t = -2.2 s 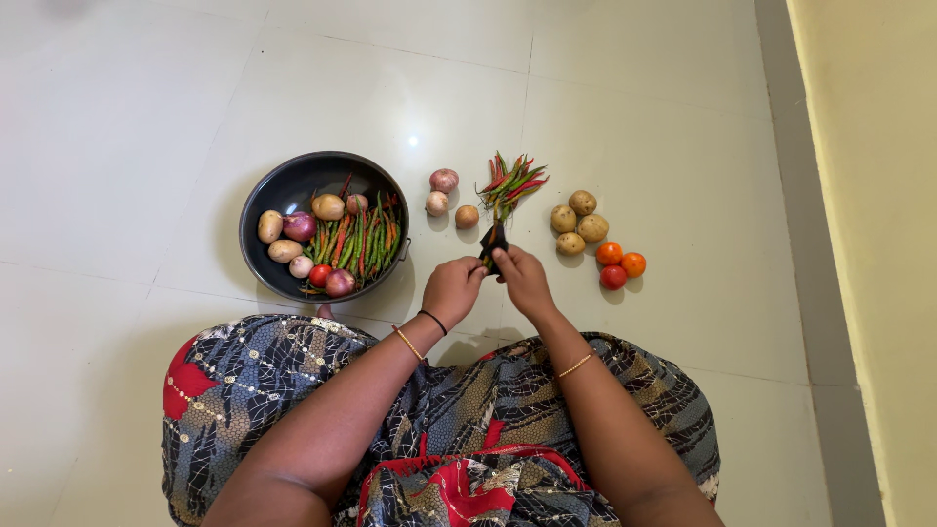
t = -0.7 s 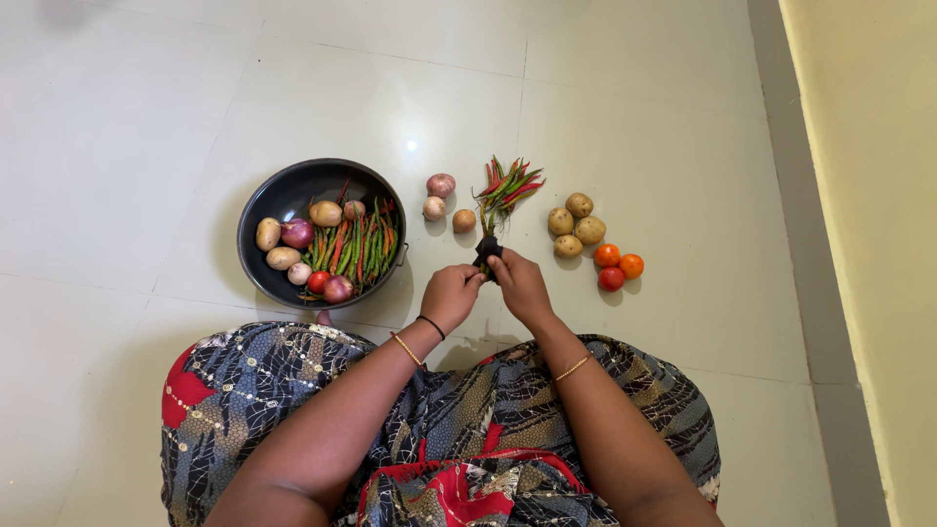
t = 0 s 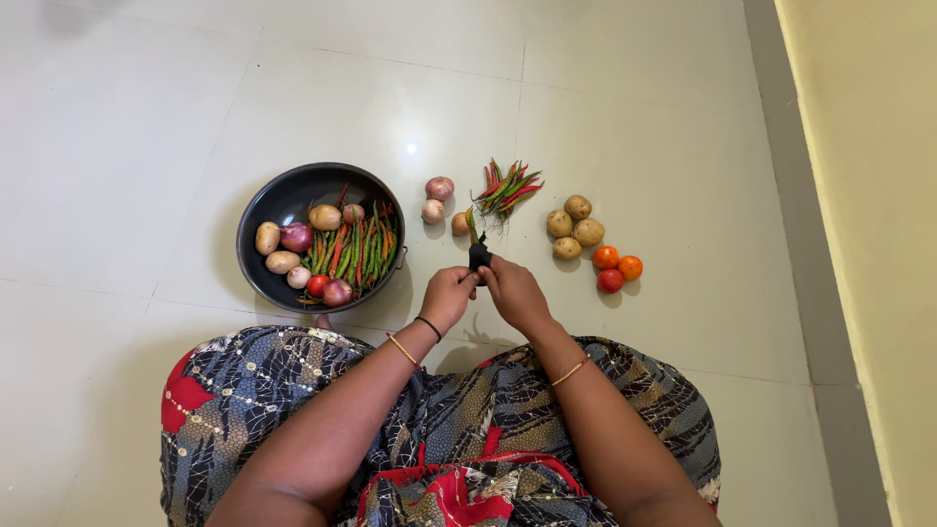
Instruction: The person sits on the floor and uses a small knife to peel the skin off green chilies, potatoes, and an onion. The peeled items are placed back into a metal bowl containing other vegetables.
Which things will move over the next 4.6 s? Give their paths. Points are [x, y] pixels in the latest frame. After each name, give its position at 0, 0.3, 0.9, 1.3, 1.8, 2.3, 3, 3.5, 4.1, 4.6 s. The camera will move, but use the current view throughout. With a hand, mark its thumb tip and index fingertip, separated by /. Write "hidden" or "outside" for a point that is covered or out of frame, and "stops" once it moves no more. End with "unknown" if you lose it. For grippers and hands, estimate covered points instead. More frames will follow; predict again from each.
small black cloth: [479, 258] [483, 257] [499, 250] [487, 251] [500, 245] [497, 249] [523, 237] [490, 255] [518, 239] [482, 255]
small bunch of green and red chilies: [474, 237] [482, 239] [493, 254] [488, 243] [500, 250] [496, 240] [506, 262] [489, 239] [502, 263] [485, 238]
left hand: [476, 276]/[476, 291] [481, 280]/[481, 287] [484, 275]/[491, 288] [479, 275]/[479, 287] [489, 274]/[499, 283] [487, 272]/[485, 288] [494, 286]/[500, 294] [482, 272]/[479, 285] [491, 286]/[496, 291] [479, 275]/[477, 288]
right hand: [482, 268]/[487, 271] [486, 262]/[492, 269] [507, 249]/[494, 260] [491, 259]/[482, 265] [495, 254]/[494, 255] [491, 259]/[488, 263] [526, 238]/[514, 247] [486, 263]/[485, 276] [519, 239]/[507, 245] [484, 266]/[482, 273]

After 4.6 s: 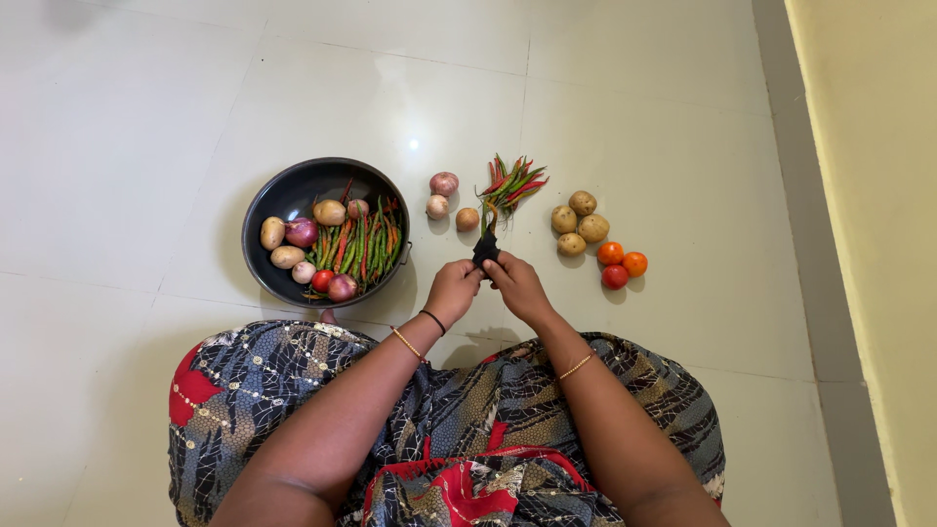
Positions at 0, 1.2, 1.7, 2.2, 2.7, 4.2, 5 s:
small black cloth: [485, 252] [488, 250] [505, 240] [500, 240] [492, 245] [487, 242] [496, 242]
small bunch of green and red chilies: [488, 234] [489, 233] [501, 258] [495, 256] [492, 235] [487, 229] [495, 251]
left hand: [481, 271]/[480, 284] [486, 273]/[487, 286] [496, 283]/[498, 287] [486, 277]/[487, 282] [485, 270]/[482, 274] [483, 267]/[481, 272] [497, 279]/[502, 289]
right hand: [487, 262]/[484, 269] [491, 258]/[488, 269] [513, 240]/[497, 247] [502, 246]/[491, 254] [493, 251]/[486, 259] [487, 255]/[482, 260] [497, 253]/[506, 255]

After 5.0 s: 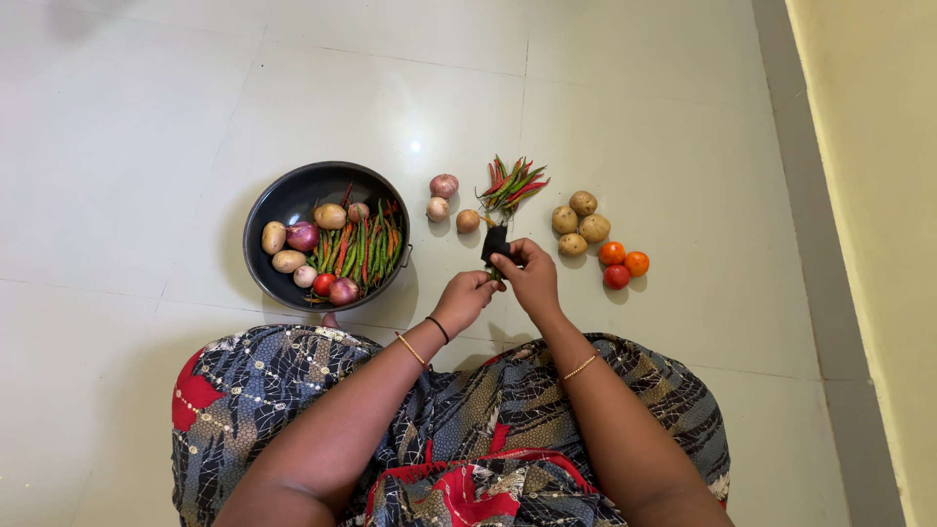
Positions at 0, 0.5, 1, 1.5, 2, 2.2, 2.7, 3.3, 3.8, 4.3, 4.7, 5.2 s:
small black cloth: [495, 246] [483, 250] [511, 238] [484, 253] [496, 242] [498, 242] [490, 250] [517, 238] [488, 254] [512, 243] [484, 251] [489, 247]
small bunch of green and red chilies: [493, 255] [479, 231] [505, 264] [488, 231] [501, 236] [503, 233] [494, 234] [505, 263] [489, 235] [502, 266] [478, 232] [490, 229]
left hand: [495, 283]/[501, 293] [485, 275]/[483, 284] [499, 286]/[505, 297] [473, 272]/[467, 286] [489, 268]/[490, 283] [489, 270]/[490, 284] [485, 268]/[484, 284] [498, 281]/[504, 289] [487, 274]/[487, 287] [495, 289]/[505, 297] [491, 279]/[496, 289] [490, 277]/[490, 292]
right hand: [495, 257]/[505, 259] [489, 266]/[495, 265] [518, 243]/[521, 247] [487, 265]/[492, 264] [497, 250]/[510, 247] [500, 252]/[505, 237] [492, 259]/[488, 259] [520, 240]/[507, 250] [490, 262]/[488, 275] [517, 244]/[508, 251] [487, 262]/[482, 259] [491, 261]/[484, 271]

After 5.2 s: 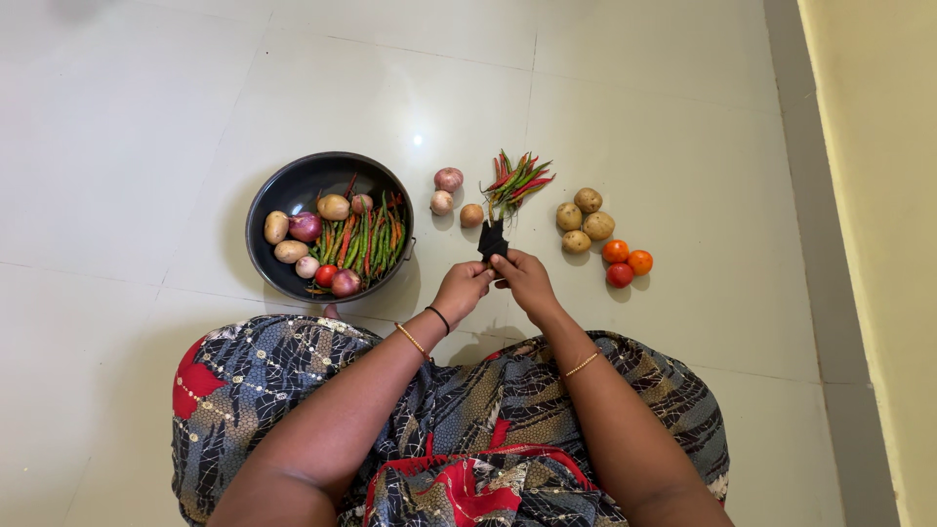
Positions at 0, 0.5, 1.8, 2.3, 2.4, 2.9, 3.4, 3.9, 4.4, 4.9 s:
small black cloth: [492, 242] [513, 238] [513, 250] [513, 248] [514, 247] [510, 250] [508, 254] [506, 253] [509, 251] [513, 248]
small bunch of green and red chilies: [493, 224] [507, 265] [498, 185] [498, 182] [496, 180] hidden hidden hidden hidden hidden
light brown potato: [334, 206] [334, 206] [334, 206] [334, 206] [334, 206] [334, 206] [337, 212] [337, 210] [344, 203] [470, 276]
left hand: [493, 272]/[493, 287] [503, 289]/[510, 297] [484, 195]/[480, 197] [492, 188]/[483, 191] [481, 185]/[479, 186] [299, 186]/[297, 186] [335, 221]/[336, 204] [341, 221]/[326, 202] [355, 204]/[341, 203] [459, 255]/[484, 275]
right hand: [494, 256]/[487, 266] [523, 236]/[512, 247] [530, 236]/[515, 244] [531, 234]/[516, 241] [531, 234]/[518, 241] [521, 247]/[511, 244] stops

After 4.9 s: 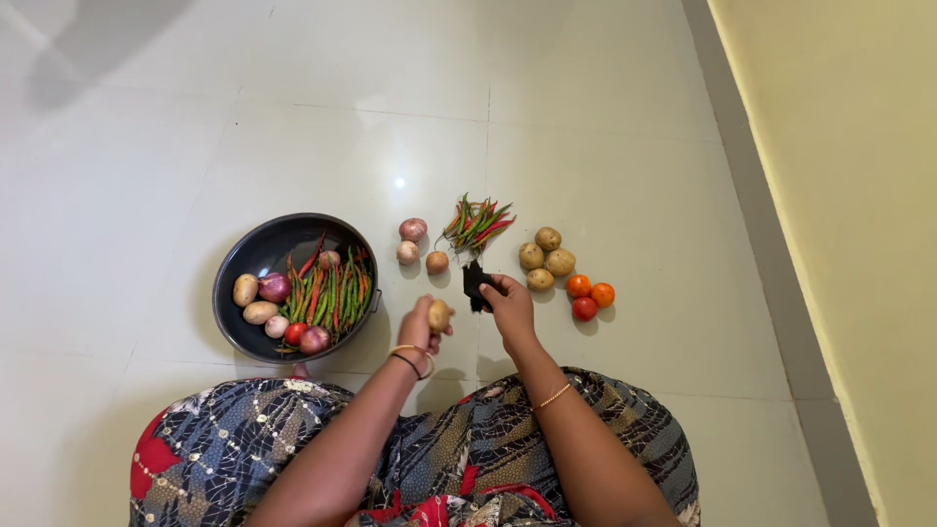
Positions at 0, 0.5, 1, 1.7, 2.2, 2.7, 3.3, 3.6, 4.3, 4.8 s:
small black cloth: [479, 284] [456, 286] [466, 280] [466, 283] [483, 279] [477, 282] [488, 287] [487, 293] [484, 286] [487, 296]
light brown potato: [438, 315] [455, 308] [457, 302] [473, 310] [476, 301] [463, 289] [480, 304] stops
left hand: [427, 294]/[454, 312] [442, 285]/[455, 310] [444, 289]/[454, 292] [464, 293]/[469, 299] [471, 294]/[471, 292] [466, 288]/[459, 285] [485, 308]/[474, 292] [474, 301]/[460, 288] [479, 307]/[470, 290] [475, 306]/[467, 286]
right hand: [482, 284]/[481, 280] [463, 296]/[463, 285] [469, 291]/[468, 289] [474, 294]/[476, 288] [492, 287]/[487, 288] [477, 297]/[483, 295] [496, 292]/[490, 290] [492, 295]/[487, 295] [489, 295]/[486, 291] [493, 296]/[490, 298]

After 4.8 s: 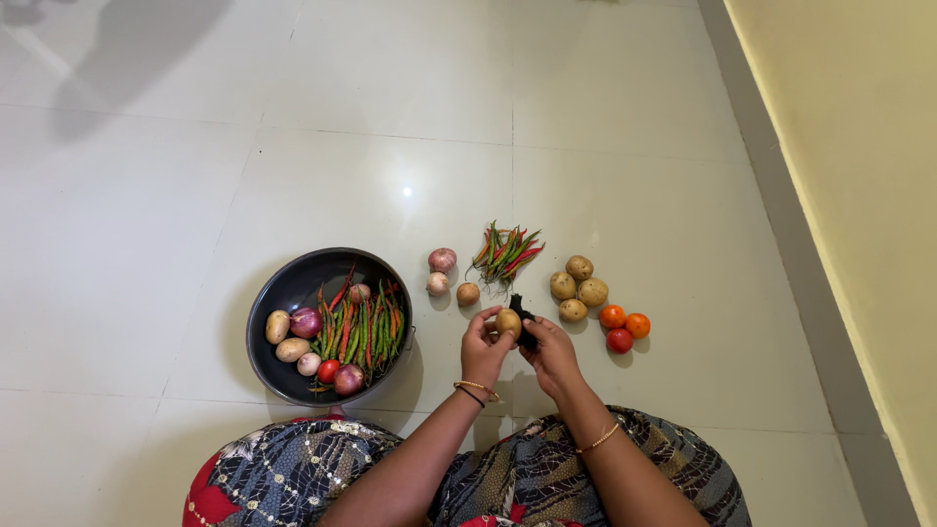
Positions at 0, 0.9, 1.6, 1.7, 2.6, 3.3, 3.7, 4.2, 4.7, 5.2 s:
light brown potato: [508, 322] [520, 331] [493, 312] [493, 313] [497, 318] [506, 323] [507, 320] [489, 315] [512, 322] [507, 321]
left hand: [511, 331]/[501, 310] [523, 341]/[516, 319] [498, 318]/[483, 303] [501, 320]/[484, 305] [499, 318]/[486, 311] [515, 327]/[498, 313] [505, 319]/[500, 309] [500, 320]/[483, 312] [518, 329]/[508, 311] [510, 321]/[498, 315]
right hand: [529, 320]/[525, 321] [536, 316]/[526, 315] [511, 328]/[512, 326] [511, 328]/[513, 325] [517, 325]/[517, 326] [525, 318]/[521, 309] [527, 319]/[521, 314] [514, 328]/[512, 322] [530, 313]/[522, 311] [528, 312]/[514, 316]

